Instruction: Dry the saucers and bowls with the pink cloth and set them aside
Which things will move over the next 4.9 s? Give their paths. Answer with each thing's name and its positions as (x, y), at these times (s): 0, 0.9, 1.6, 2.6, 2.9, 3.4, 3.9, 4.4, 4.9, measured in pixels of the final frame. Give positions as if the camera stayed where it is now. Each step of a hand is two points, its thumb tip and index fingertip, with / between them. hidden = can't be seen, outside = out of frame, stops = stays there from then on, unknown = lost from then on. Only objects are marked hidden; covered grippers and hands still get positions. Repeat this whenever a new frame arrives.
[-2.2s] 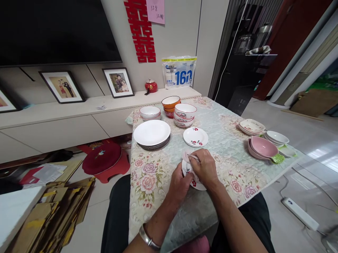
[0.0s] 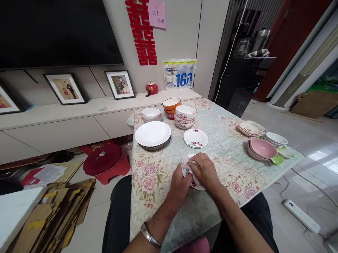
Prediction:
white saucer with red flowers: (195, 172) (196, 172) (200, 159) (195, 158) (190, 154) (196, 159) (198, 163) (200, 162) (199, 165)
pink cloth: (189, 164) (188, 163) (195, 152) (201, 154) (201, 155) (196, 159) (194, 157) (203, 158) (190, 160)
left hand: (193, 174)/(192, 165) (192, 174)/(192, 165) (201, 158)/(198, 148) (191, 159)/(190, 148) (190, 156)/(185, 146) (197, 164)/(195, 154) (198, 169)/(199, 159) (199, 166)/(197, 152) (196, 166)/(197, 158)
right hand: (191, 162)/(190, 165) (192, 159)/(191, 162) (198, 148)/(197, 150) (199, 145)/(198, 143) (200, 142)/(197, 142) (193, 148)/(192, 150) (193, 148)/(192, 149) (200, 144)/(200, 146) (189, 152)/(187, 153)

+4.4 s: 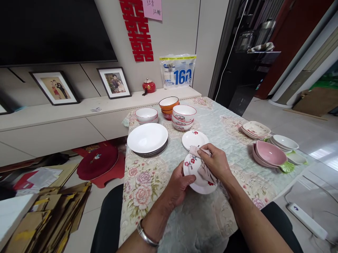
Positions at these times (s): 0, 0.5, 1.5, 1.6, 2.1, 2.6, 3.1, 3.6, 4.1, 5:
pink cloth: (203, 166) (189, 169) (189, 167) (189, 167) (189, 168) (203, 163) (201, 165) (195, 169) (203, 168) (206, 170)
left hand: (199, 178)/(197, 160) (196, 178)/(197, 167) (199, 181)/(199, 170) (198, 182)/(199, 174) (197, 182)/(197, 172) (196, 174)/(192, 155) (195, 175)/(193, 156) (197, 179)/(197, 164) (198, 176)/(195, 158) (192, 170)/(191, 158)
right hand: (200, 151)/(200, 152) (188, 160)/(185, 161) (189, 159)/(185, 157) (188, 159)/(184, 159) (189, 158)/(185, 156) (203, 148)/(204, 149) (199, 153)/(199, 153) (194, 156)/(192, 158) (200, 150)/(201, 151) (201, 151)/(198, 151)

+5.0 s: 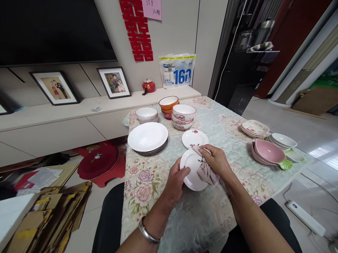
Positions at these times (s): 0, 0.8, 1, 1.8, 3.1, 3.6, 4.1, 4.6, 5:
white saucer with red flowers: (195, 169) (199, 174) (200, 174) (196, 176) (190, 175) (184, 168) (184, 170) stops
pink cloth: (206, 168) (193, 170) (203, 176) (203, 174) (199, 179) (191, 173) (191, 177) (191, 175) (192, 178)
left hand: (192, 168)/(191, 156) (199, 184)/(200, 172) (200, 182)/(202, 165) (196, 178)/(193, 160) (189, 179)/(186, 161) (182, 173)/(178, 157) (183, 177)/(181, 158) stops
right hand: (200, 149)/(198, 150) (190, 157)/(185, 155) (195, 152)/(191, 150) (197, 155)/(195, 154) (191, 160)/(190, 160) (185, 154)/(185, 154) (186, 156)/(185, 157) (188, 155)/(186, 156) (186, 157)/(185, 159)

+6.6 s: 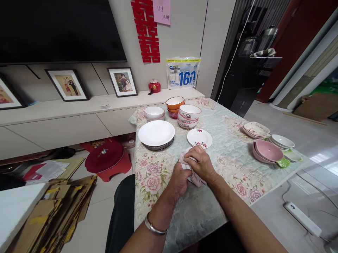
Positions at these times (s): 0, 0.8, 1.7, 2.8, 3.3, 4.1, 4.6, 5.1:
pink cloth: (193, 173) (199, 164) (201, 165) (200, 165) (199, 168) (198, 175) (199, 179) (198, 175)
left hand: (194, 174)/(194, 158) (197, 171)/(194, 152) (195, 167)/(192, 153) (194, 171)/(190, 152) (196, 174)/(196, 156) (194, 175)/(193, 154) stops
right hand: (186, 156)/(185, 157) (198, 148)/(197, 147) (198, 148)/(196, 147) (199, 147)/(198, 146) (194, 150)/(193, 150) (189, 155)/(188, 156) (186, 161)/(186, 164) (189, 155)/(189, 157)

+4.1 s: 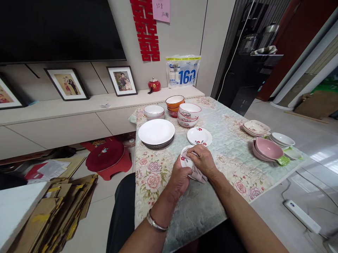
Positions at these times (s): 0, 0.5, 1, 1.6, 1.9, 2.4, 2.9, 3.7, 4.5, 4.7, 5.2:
white saucer with red flowers: (193, 163) (191, 162) (193, 163) (193, 163) (186, 157) (185, 156) (187, 153) (189, 153) (189, 161) (193, 165) (191, 164)
pink cloth: (198, 173) (198, 177) (198, 174) (198, 174) (199, 174) (200, 168) (202, 164) (205, 172) (211, 163) (208, 165) (204, 168)
left hand: (194, 173)/(192, 153) (190, 173)/(190, 153) (192, 174)/(192, 153) (192, 173)/(192, 152) (185, 169)/(181, 147) (184, 166)/(178, 146) (187, 159)/(185, 149) (179, 153)/(180, 148) (190, 161)/(184, 151) (194, 164)/(189, 153) (194, 163)/(188, 152)
right hand: (189, 153)/(188, 155) (186, 160)/(185, 162) (189, 154)/(188, 155) (189, 155)/(188, 157) (190, 155)/(189, 156) (196, 149)/(196, 150) (200, 145)/(200, 147) (202, 150)/(196, 142) (220, 139)/(216, 137) unknown

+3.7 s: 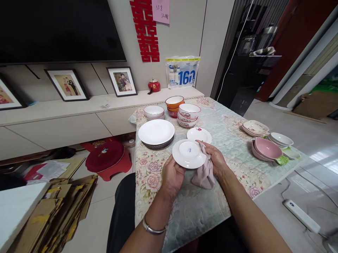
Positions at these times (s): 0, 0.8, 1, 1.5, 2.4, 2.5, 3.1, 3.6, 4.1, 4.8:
white saucer with red flowers: (189, 153) (189, 161) (193, 165) (191, 163) (191, 166) (191, 165) (189, 161) (192, 165) (193, 165) (190, 163)
pink cloth: (204, 171) (210, 163) (208, 165) (203, 168) (203, 171) (201, 171) (203, 170) (201, 172) (203, 172) (204, 171)
left hand: (179, 153)/(179, 148) (189, 161)/(183, 150) (194, 164)/(189, 152) (193, 162)/(188, 152) (193, 164)/(189, 151) (193, 164)/(189, 152) (191, 162)/(186, 150) (197, 167)/(192, 151) (196, 168)/(192, 152) (192, 165)/(189, 150)
right hand: (201, 150)/(196, 142) (220, 138)/(215, 137) unknown

